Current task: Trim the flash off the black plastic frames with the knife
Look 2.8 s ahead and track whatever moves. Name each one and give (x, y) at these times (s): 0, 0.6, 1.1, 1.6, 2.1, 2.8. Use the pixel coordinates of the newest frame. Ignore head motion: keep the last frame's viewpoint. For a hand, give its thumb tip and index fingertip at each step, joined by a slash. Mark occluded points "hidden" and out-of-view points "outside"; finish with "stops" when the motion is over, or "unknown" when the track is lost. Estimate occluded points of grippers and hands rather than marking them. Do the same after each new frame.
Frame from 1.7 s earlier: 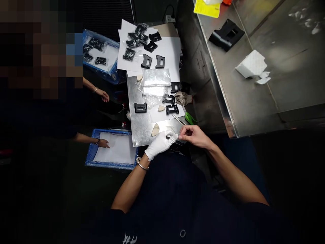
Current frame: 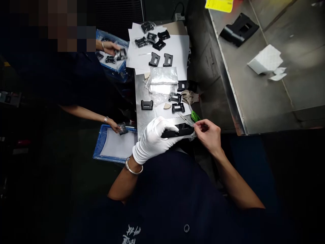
black plastic frame: (178, 131) (177, 137) (176, 136) (169, 135) (170, 139) (173, 146)
small clear plastic bag: (190, 131) (185, 137) (179, 138) (171, 136) (170, 141) (173, 147)
left hand: (182, 136)/(177, 131) (177, 141)/(175, 138) (174, 140)/(176, 140) (167, 133)/(170, 130) (170, 145)/(173, 136) (173, 152)/(172, 142)
right hand: (195, 125)/(195, 126) (185, 129)/(188, 132) (184, 136)/(182, 137) (175, 143)/(174, 146) (171, 146)/(170, 148) (176, 156)/(175, 159)

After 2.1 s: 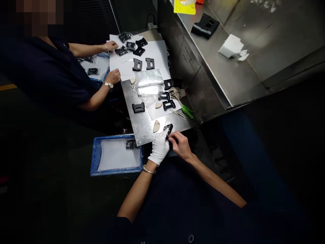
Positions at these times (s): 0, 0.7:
black plastic frame: (168, 131) (172, 138)
small clear plastic bag: (169, 133) (173, 139)
left hand: (169, 137)/(170, 129) (173, 144)/(171, 135)
right hand: (171, 137)/(170, 140) (178, 146)/(177, 148)

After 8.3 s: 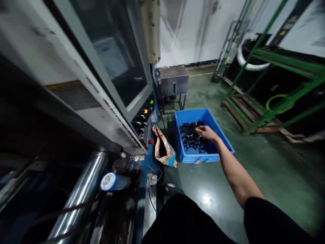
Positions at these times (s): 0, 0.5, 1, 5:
right hand: (193, 131)/(194, 137) (194, 173)/(201, 178) (153, 195)/(153, 197) unknown

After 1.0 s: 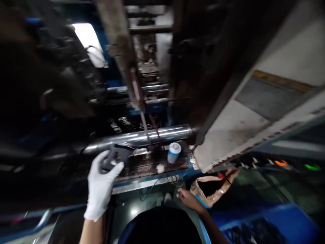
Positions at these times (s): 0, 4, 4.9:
right hand: (171, 192)/(170, 193) outside outside

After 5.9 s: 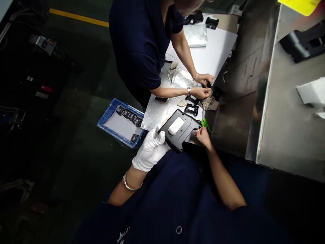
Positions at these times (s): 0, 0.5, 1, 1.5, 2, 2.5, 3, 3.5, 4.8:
black plastic frame: (179, 129) (189, 128) (192, 134) (190, 127) (189, 125) (180, 130) (176, 130) (175, 132) (174, 131)
slim metal utility knife: (197, 131) (208, 144) (240, 145) (227, 130) (224, 130) (207, 127) (203, 134) (193, 131) (190, 130)
left hand: (168, 131)/(169, 127) (172, 126)/(172, 124) (180, 131)/(178, 132) (184, 131)/(178, 128) (183, 131)/(177, 128) (188, 135)/(178, 122) (182, 135)/(174, 128) (184, 137)/(174, 129) (181, 136)/(171, 130)

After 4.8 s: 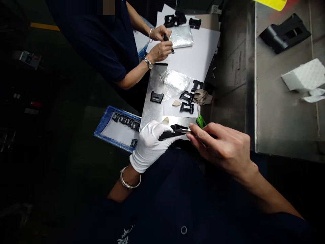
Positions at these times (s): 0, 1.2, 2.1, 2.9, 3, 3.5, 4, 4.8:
black plastic frame: (173, 132) (172, 130) (172, 131) (173, 127) (172, 125) (171, 127) (172, 131) (171, 122)
slim metal utility knife: (189, 131) (187, 131) (193, 127) (196, 123) (197, 124) (203, 132) (205, 128) (193, 129)
left hand: (181, 136)/(170, 132) (177, 133)/(168, 130) (181, 134)/(170, 131) (177, 129)/(171, 126) (175, 128)/(170, 126) (175, 130)/(167, 130) (169, 128)/(169, 135) (176, 132)/(173, 132)
right hand: (192, 135)/(191, 126) (190, 135)/(189, 127) (182, 130)/(182, 125) (190, 127)/(189, 122) (193, 129)/(191, 125) (196, 134)/(191, 129) (196, 129)/(192, 127) (191, 129)/(190, 134)

